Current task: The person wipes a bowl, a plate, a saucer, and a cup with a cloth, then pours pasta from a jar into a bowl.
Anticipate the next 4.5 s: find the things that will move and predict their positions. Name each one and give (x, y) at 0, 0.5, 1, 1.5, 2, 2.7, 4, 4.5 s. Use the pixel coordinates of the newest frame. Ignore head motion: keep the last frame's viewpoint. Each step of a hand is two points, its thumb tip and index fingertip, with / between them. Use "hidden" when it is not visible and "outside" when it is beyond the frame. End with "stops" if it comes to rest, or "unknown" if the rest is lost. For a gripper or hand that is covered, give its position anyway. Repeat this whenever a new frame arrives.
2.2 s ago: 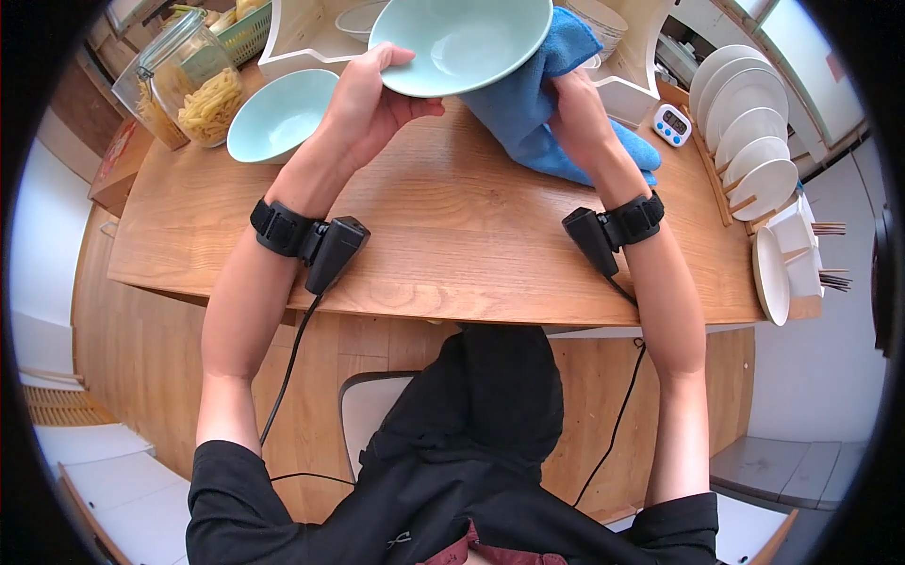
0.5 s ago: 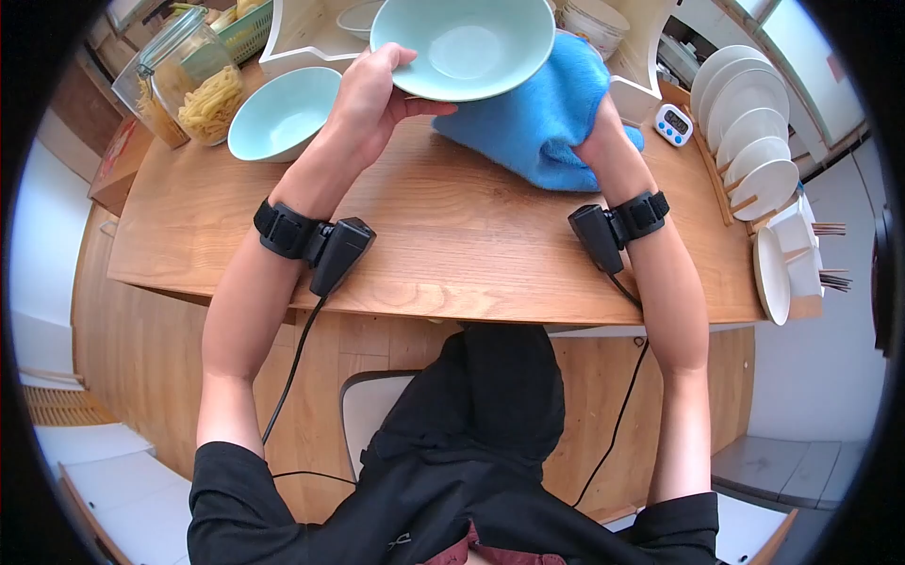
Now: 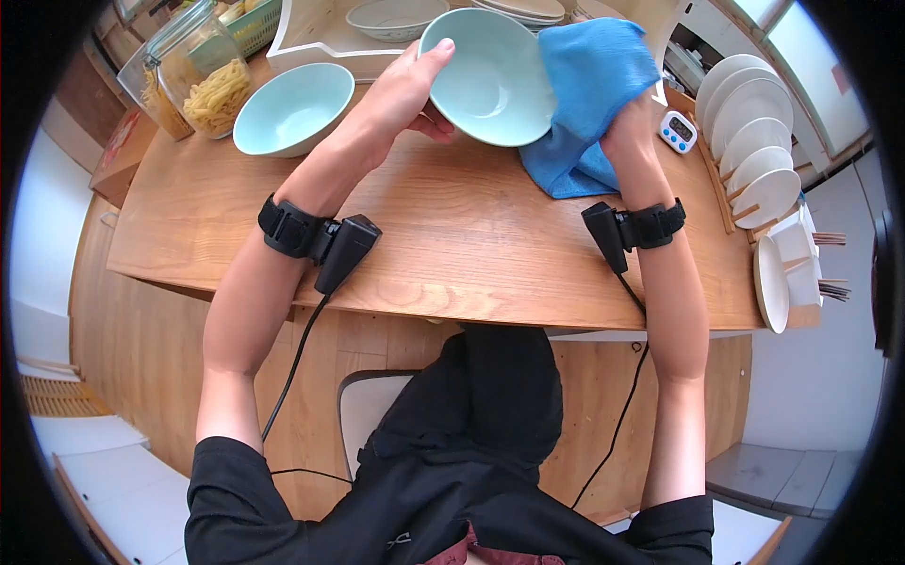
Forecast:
light blue bowl: (489, 78) (500, 91) (488, 85) (517, 133) (501, 81) (294, 72) (298, 99) (295, 93)
blue cloth: (587, 99) (541, 155) (529, 134) (557, 163) (590, 162) (569, 167) stops
left hand: (458, 41)/(460, 66) (490, 66)/(484, 85) (463, 44)/(463, 81) (502, 80)/(492, 107) (456, 58)/(454, 69) (243, 65)/(252, 80) (257, 107)/(257, 120) (253, 111)/(250, 126)
right hand: (618, 52)/(596, 36) (478, 106)/(473, 108) (502, 122)/(496, 86) (504, 145)/(486, 121) (581, 106)/(569, 83) (550, 144)/(544, 128) stops

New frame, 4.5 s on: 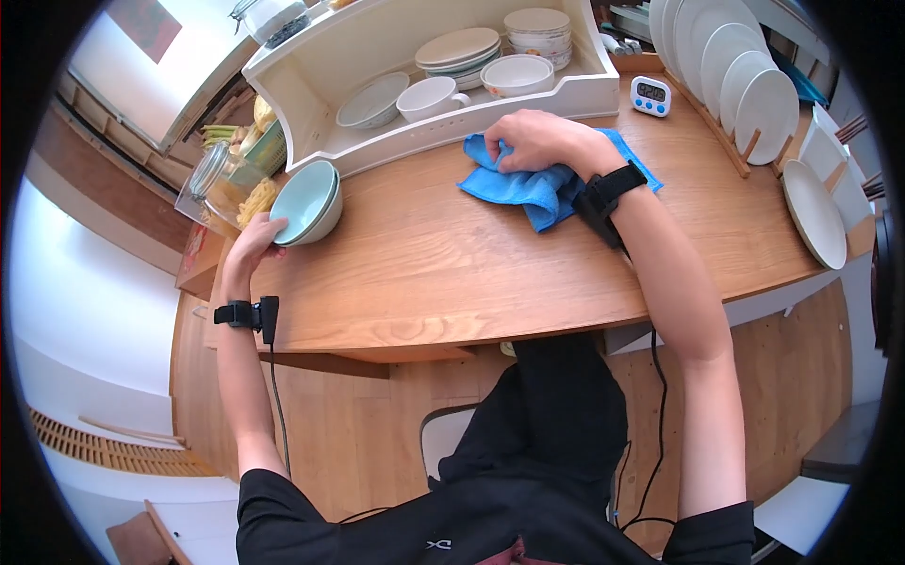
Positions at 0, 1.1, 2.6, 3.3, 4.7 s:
blue cloth: (537, 184) (537, 187) (524, 144) (501, 150) (513, 227)
shallow white bowl with patterned rim: (372, 102) (378, 97) (401, 78) (433, 106) (492, 136)
left hand: (286, 217)/(289, 228) (359, 106)/(364, 109) (367, 121)/(380, 110) (391, 140)/(400, 126) (425, 159)/(437, 130)
right hand: (511, 165)/(499, 156) (510, 167)/(501, 156) (494, 91)/(496, 90) (496, 41)/(470, 27) (479, 68)/(435, 76)

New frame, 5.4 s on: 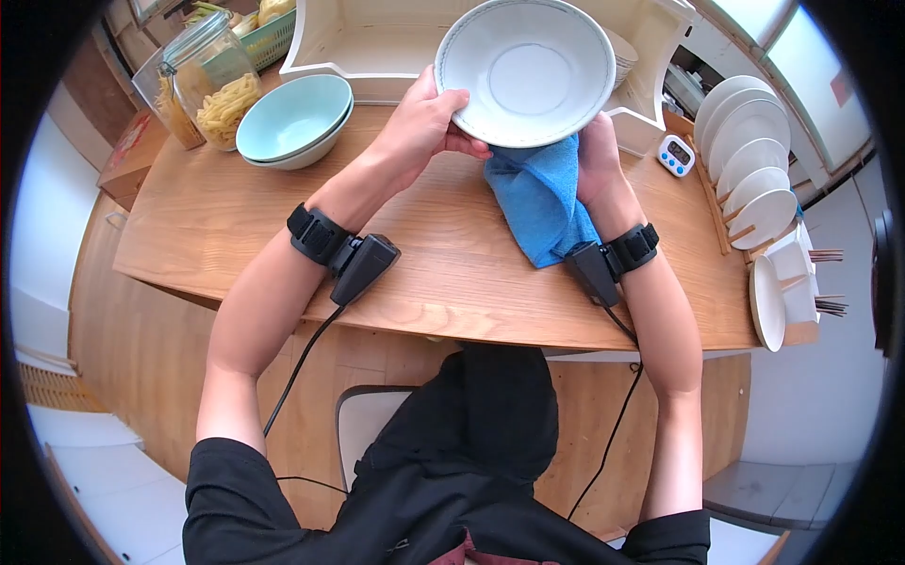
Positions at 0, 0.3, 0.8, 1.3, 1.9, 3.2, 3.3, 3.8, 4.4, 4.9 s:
blue cloth: (540, 191) (550, 186) (540, 192) (557, 175) (552, 179) (533, 194) (537, 201) (547, 172) (541, 195) (555, 184)
shallow white bowl with patterned rim: (525, 72) (523, 73) (519, 76) (512, 74) (517, 77) (520, 73) (514, 73) (533, 107) (520, 87) (532, 109)
left hand: (473, 88)/(473, 74) (473, 88)/(471, 75) (473, 92)/(472, 80) (466, 88)/(466, 76) (471, 61)/(483, 54) (480, 63)/(482, 49) (479, 64)/(477, 45) (519, 102)/(510, 67) (495, 79)/(484, 53) (508, 95)/(507, 72)
right hand: (566, 86)/(519, 78) (583, 87)/(551, 75) (570, 88)/(537, 81) (610, 78)/(583, 71) (575, 82)/(577, 63) (501, 116)/(482, 87) (502, 124)/(489, 97) (536, 91)/(540, 70) (515, 132)/(510, 111) (524, 109)/(523, 82)

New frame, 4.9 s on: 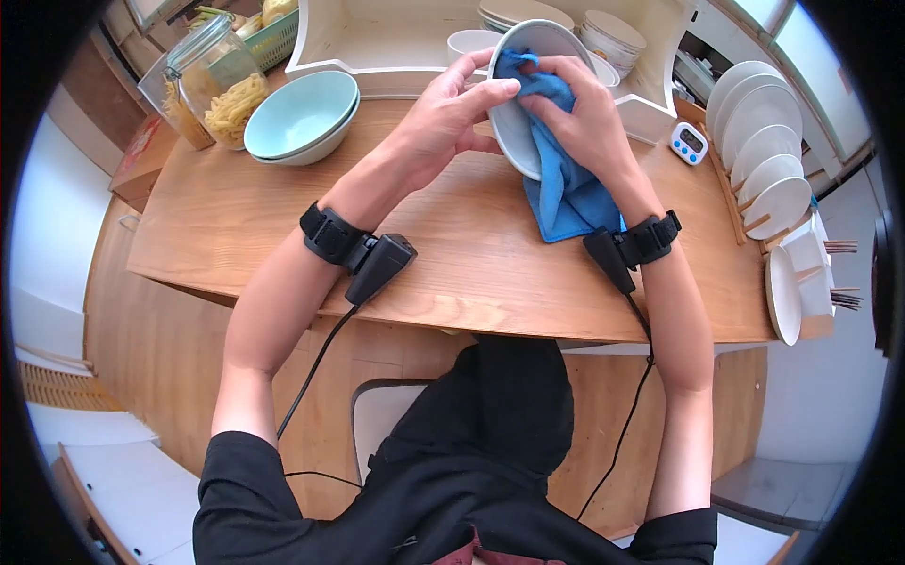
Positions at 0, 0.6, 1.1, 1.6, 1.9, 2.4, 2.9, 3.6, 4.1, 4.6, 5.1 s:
blue cloth: (566, 172) (574, 157) (574, 171) (573, 173) (574, 173) (571, 173) (566, 178) (561, 186) (572, 190) (570, 193) (595, 146)
shallow white bowl with patterned rim: (539, 96) (439, 9) (286, 73) (260, 92) (192, 132) (183, 190) (189, 195) stops
white cup with handle: (472, 47) (472, 47) (472, 47) (472, 47) (472, 47) (472, 47) (472, 47) (472, 47) (472, 47) (475, 46) (491, 32)
left hand: (512, 83)/(511, 60) (378, 4)/outside (221, 69)/(246, 66) (207, 92)/(225, 91) (148, 148)/(162, 132) (146, 211)/(158, 199) (155, 215)/(167, 204) (254, 85)/(239, 51) (527, 67)/(477, 19) (517, 63)/(469, 21) (545, 54)/outside
right hand: (531, 96)/(528, 70) (579, 73)/(572, 52) (565, 98)/(555, 80) (565, 104)/(554, 85) (565, 105)/(554, 87) (563, 107)/(552, 91) (556, 116)/(550, 98) (553, 136)/(539, 116) (568, 144)/(545, 125) (570, 144)/(548, 122) (596, 68)/(597, 49)

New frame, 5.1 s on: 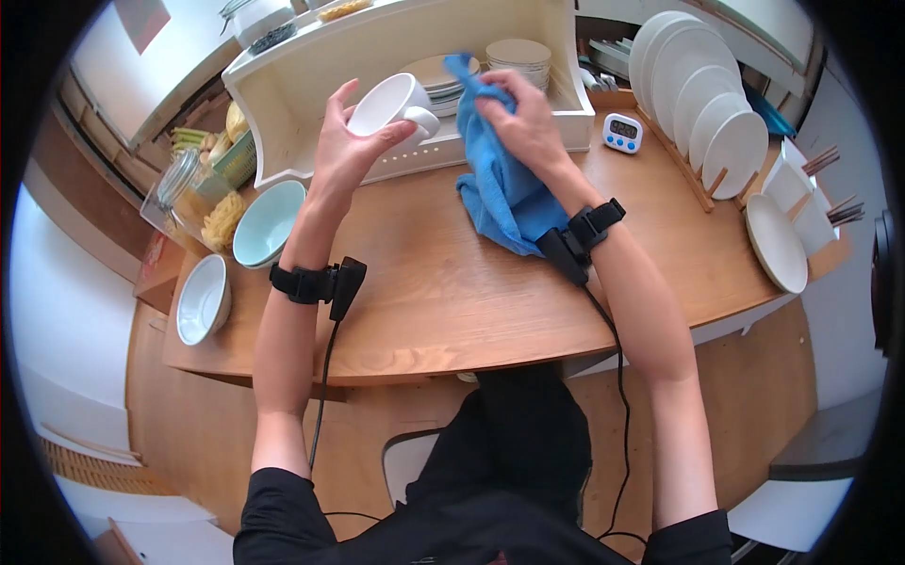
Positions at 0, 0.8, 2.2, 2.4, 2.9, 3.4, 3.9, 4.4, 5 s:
blue cloth: (502, 181) (489, 222) (479, 234) (469, 240) (473, 230) (463, 230) (477, 227) stops
white cup with handle: (392, 112) (454, 174) (436, 135) (426, 132) (423, 129) (437, 125) (453, 136) stops
left hand: (414, 126)/(356, 89) (399, 196)/(423, 116) (406, 154)/(432, 131) (409, 157)/(416, 123) (425, 170)/(402, 107) (443, 175)/(397, 90) (431, 169)/(429, 116) (458, 190)/(414, 102) (454, 186)/(419, 116)
right hand: (475, 111)/(474, 92) (503, 77)/(463, 113) (486, 83)/(465, 110) (462, 87)/(444, 122) (448, 91)/(464, 124) (451, 89)/(447, 133) (512, 70)/(481, 109) (511, 77)/(487, 96) (508, 85)/(484, 99)

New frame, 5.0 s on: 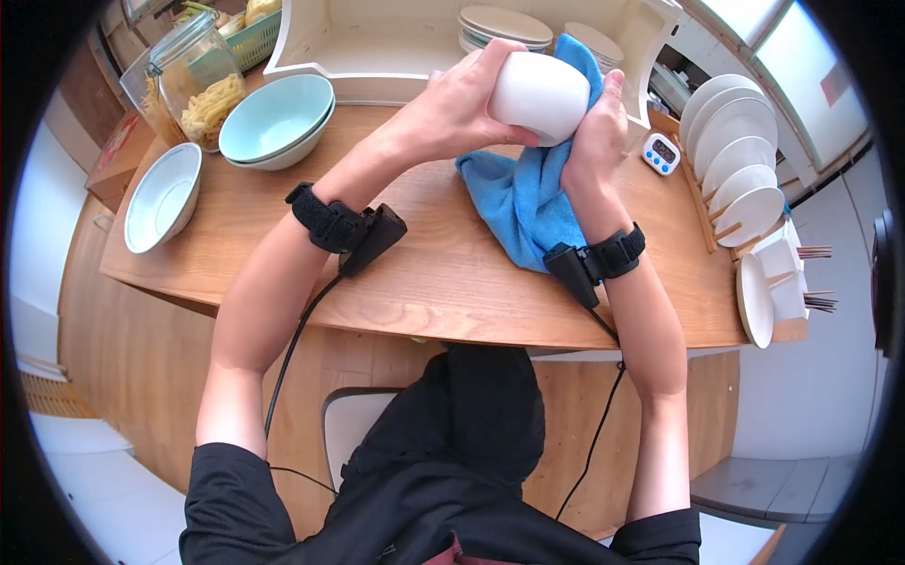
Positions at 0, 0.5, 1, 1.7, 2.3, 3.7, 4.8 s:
blue cloth: (530, 195) (539, 194) (536, 193) (527, 171) (514, 175) (546, 210) (564, 163)
white cup with handle: (540, 96) (565, 97) (563, 102) (539, 65) (508, 73) (528, 81) (515, 86)
left hand: (537, 145)/(528, 58) (538, 102)/(492, 39) (524, 74)/(538, 90) (524, 92)/(494, 89) (503, 68)/(494, 80) (515, 85)/(511, 88) (515, 88)/(513, 82)
right hand: (624, 75)/(584, 74) (635, 77)/(602, 70) (631, 72)/(599, 66) (610, 77)/(578, 48) (519, 87)/(501, 51) (582, 63)/(548, 62) (528, 70)/(523, 65)

